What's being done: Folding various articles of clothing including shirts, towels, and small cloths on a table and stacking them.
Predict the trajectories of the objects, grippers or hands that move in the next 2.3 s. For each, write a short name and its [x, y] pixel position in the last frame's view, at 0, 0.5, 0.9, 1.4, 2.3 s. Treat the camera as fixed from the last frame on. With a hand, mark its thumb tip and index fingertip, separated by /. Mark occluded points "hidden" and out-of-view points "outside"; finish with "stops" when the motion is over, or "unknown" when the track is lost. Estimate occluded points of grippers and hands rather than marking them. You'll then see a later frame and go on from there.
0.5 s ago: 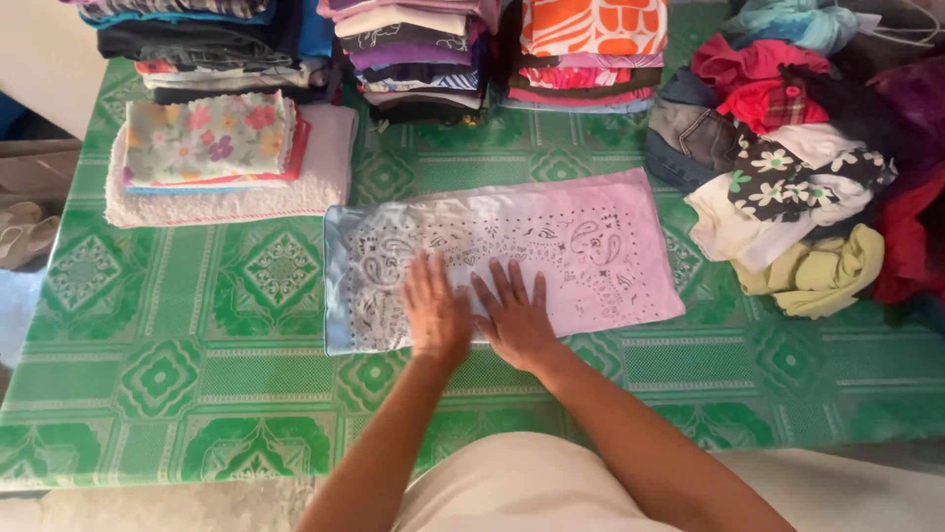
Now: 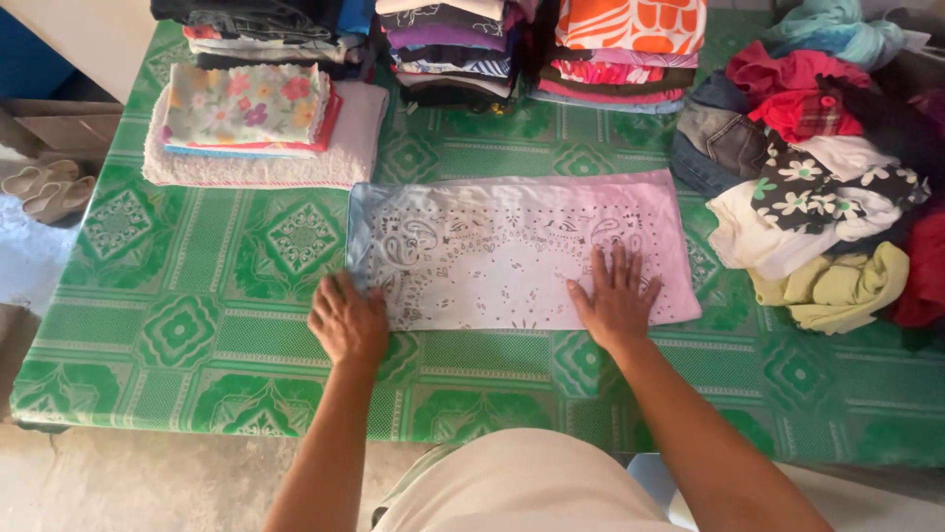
pink and blue paisley bandana: [520, 253] [555, 249] [587, 252] stops
left hand: [381, 288]/[340, 263] [494, 212]/[475, 180] [658, 260]/[638, 209] [564, 270]/[558, 229] [594, 281]/[585, 229]
right hand: [571, 286]/[599, 249] [628, 255]/[623, 239] [700, 228]/[658, 241] [656, 249]/[658, 227] [636, 238]/[651, 221]

